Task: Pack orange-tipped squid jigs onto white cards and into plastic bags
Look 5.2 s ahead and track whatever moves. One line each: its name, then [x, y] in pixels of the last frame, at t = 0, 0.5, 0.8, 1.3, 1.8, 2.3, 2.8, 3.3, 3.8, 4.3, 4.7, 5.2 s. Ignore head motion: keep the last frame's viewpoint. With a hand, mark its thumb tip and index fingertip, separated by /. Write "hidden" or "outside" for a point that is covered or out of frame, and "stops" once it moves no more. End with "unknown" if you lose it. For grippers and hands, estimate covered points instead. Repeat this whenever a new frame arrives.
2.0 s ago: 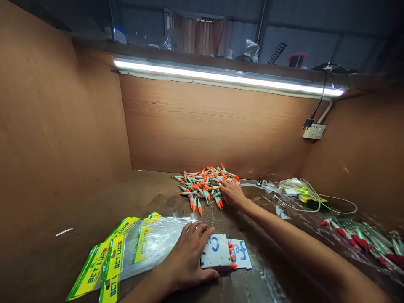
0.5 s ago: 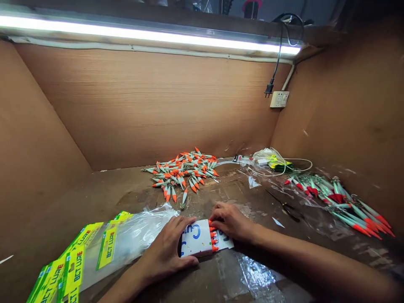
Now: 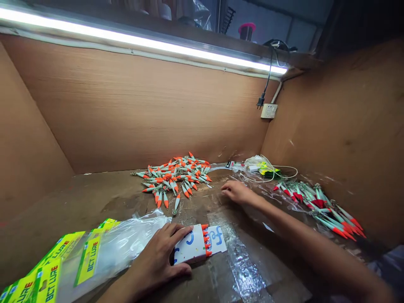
white card sleeve with blue lettering: [197, 242] [202, 253] [202, 253] [221, 249] [239, 245] [230, 251] [218, 256] [217, 252] [224, 253] [216, 255] [217, 252] [219, 250]
clear plastic bag with yellow header: hidden [119, 250] [123, 240] [114, 241] [141, 244] [165, 251] [154, 257] [158, 259] [176, 239] [173, 246] [176, 252] [177, 255]
bunch of orange-tipped squid jigs: [206, 241] [206, 241] [206, 241] [220, 236] [232, 232] [219, 250] [204, 257] [202, 254] [210, 253] [200, 255] stops
left hand: [189, 273]/[194, 229] [156, 232]/[157, 226] [112, 236]/[112, 221] [116, 218]/[120, 227] [166, 233]/[175, 230] [181, 238]/[189, 231] [187, 256]/[188, 235] [191, 260]/[191, 261] [197, 267]/[201, 266] [202, 283]/[206, 256] [199, 287]/[197, 238] [211, 294]/[207, 230]
right hand: [224, 193]/[220, 194] [154, 215]/[153, 211] [131, 227]/[133, 221] [154, 270]/[152, 230] [243, 269]/[231, 243] [249, 275]/[234, 239] [235, 279]/[219, 239] [234, 270]/[217, 230] [239, 271]/[225, 229] [225, 281]/[212, 243] [227, 273]/[217, 240] [226, 272]/[218, 242]

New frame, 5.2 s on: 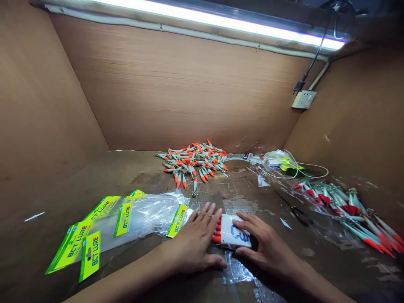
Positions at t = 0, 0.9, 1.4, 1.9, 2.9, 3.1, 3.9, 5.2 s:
white card sleeve with blue lettering: [232, 231] [172, 167] [156, 169] [166, 175] [184, 184] [188, 192] [194, 191] [256, 172]
clear plastic bag with yellow header: [196, 227] [192, 201] [184, 181] [189, 196] [197, 224] [198, 235] [196, 230] [204, 231]
bunch of orange-tipped squid jigs: [218, 231] [201, 202] [186, 179] [190, 193] [196, 220] [198, 234] [196, 227] [204, 221]
left hand: [226, 266]/[225, 212] [180, 173]/[189, 156] [192, 186]/[181, 160] unknown
right hand: [241, 252]/[234, 224] [245, 202]/[246, 179] [244, 207]/[239, 188] [242, 213]/[235, 195] [235, 200]/[228, 184] [206, 182]/[199, 160] [193, 174]/[189, 167] [241, 179]/[240, 170]

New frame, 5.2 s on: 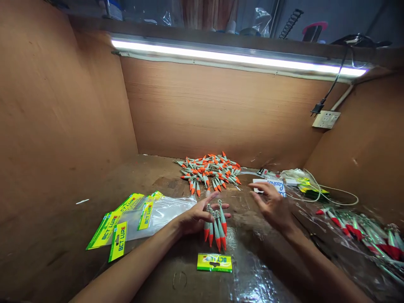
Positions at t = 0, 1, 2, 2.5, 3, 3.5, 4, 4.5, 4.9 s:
clear plastic bag with yellow header: [215, 237] [222, 235] [216, 241] [217, 243] [218, 242] [217, 245] [219, 244] [217, 244] [215, 241]
bunch of orange-tipped squid jigs: [215, 227] [223, 227] [221, 235] [224, 238] [224, 238] [223, 240] [226, 236] stops
left hand: [214, 224]/[221, 192] [227, 230]/[232, 220] [218, 224]/[218, 219] [223, 234]/[221, 223] [225, 229]/[224, 218] [226, 239]/[226, 226] [230, 251]/[237, 224] [235, 255]/[238, 223] [236, 249]/[236, 218]
right hand: [254, 191]/[253, 183] [229, 210]/[232, 210] [235, 217]/[232, 218] [238, 221]/[238, 226] [236, 223]/[234, 222] [235, 221]/[230, 222] [244, 242]/[237, 238] [243, 236]/[237, 233] [238, 245]/[237, 244]

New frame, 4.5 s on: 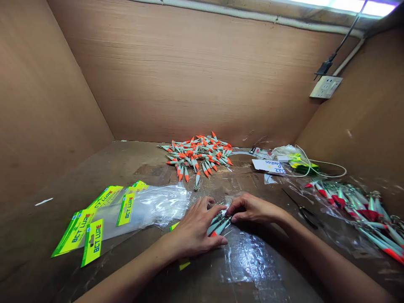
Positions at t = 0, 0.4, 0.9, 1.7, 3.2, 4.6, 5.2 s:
clear plastic bag with yellow header: [206, 232] [204, 230] [200, 234] [199, 235] [195, 235] [209, 216] [212, 218]
bunch of orange-tipped squid jigs: [217, 226] [215, 224] [207, 230] [206, 231] [200, 231] [213, 208] [216, 210]
left hand: [225, 243]/[227, 209] [226, 236]/[225, 205] [207, 215]/[207, 209] [211, 217]/[209, 212] [206, 218]/[207, 208] [214, 200]/[209, 203] [218, 204]/[215, 203]
right hand: [233, 221]/[228, 218] [228, 232]/[227, 230] [227, 211]/[225, 210] [227, 215]/[225, 215] [221, 216]/[218, 211] [230, 193]/[228, 179] [223, 194]/[223, 195]

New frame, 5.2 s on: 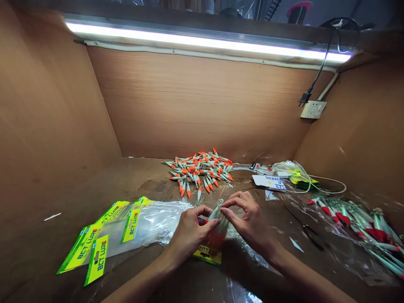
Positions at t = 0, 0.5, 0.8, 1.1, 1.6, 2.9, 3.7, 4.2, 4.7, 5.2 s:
clear plastic bag with yellow header: [213, 234] [214, 239] [214, 242] [213, 242] [212, 246] [213, 246] [214, 226] [213, 228] [215, 232] [219, 238]
bunch of orange-tipped squid jigs: [217, 226] [216, 231] [216, 234] [216, 235] [215, 238] [217, 237] [214, 220] [213, 224] [215, 227] [219, 232]
left hand: [220, 220]/[217, 219] [219, 219]/[216, 219] [220, 219]/[218, 221] [218, 216]/[217, 219] [221, 225]/[214, 227] [220, 228]/[212, 229] [216, 217]/[214, 213] [216, 218]/[216, 215] [220, 222]/[218, 223] [224, 228]/[217, 232]
right hand: [224, 209]/[224, 210] [224, 211]/[223, 213] [223, 211]/[222, 213] [223, 211]/[224, 213] [223, 212]/[222, 214] [222, 217]/[221, 218] [233, 200]/[234, 191] [220, 216]/[222, 219] [228, 203]/[223, 202] [228, 202]/[226, 209]

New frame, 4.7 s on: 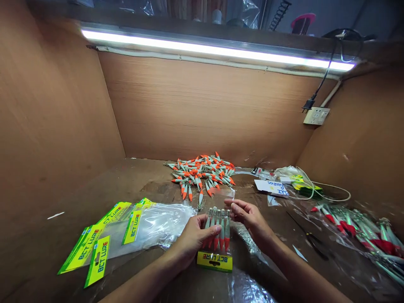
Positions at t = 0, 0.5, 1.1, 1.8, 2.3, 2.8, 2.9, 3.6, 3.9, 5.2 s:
clear plastic bag with yellow header: [217, 237] [221, 243] [220, 244] [223, 241] [217, 260] [212, 269] [215, 266] [218, 246] [218, 238] [212, 259]
bunch of orange-tipped squid jigs: [218, 231] [221, 237] [221, 238] [224, 235] [218, 253] [213, 262] [215, 258] [218, 240] [218, 235] [213, 251]
left hand: [223, 226]/[220, 227] [227, 233]/[220, 237] [225, 230]/[217, 233] [223, 229]/[223, 221] [217, 216]/[219, 213] [213, 220]/[218, 217] [213, 217]/[217, 213] [212, 208]/[213, 205] [222, 230]/[221, 210] [214, 222]/[217, 224]
right hand: [231, 207]/[225, 206] [231, 206]/[229, 214] [229, 212]/[229, 217] [230, 211]/[230, 216] [228, 212]/[223, 201] [215, 205]/[214, 210] [220, 195]/[219, 200] [239, 207]/[234, 189] [222, 206]/[222, 211] [223, 223]/[220, 224]

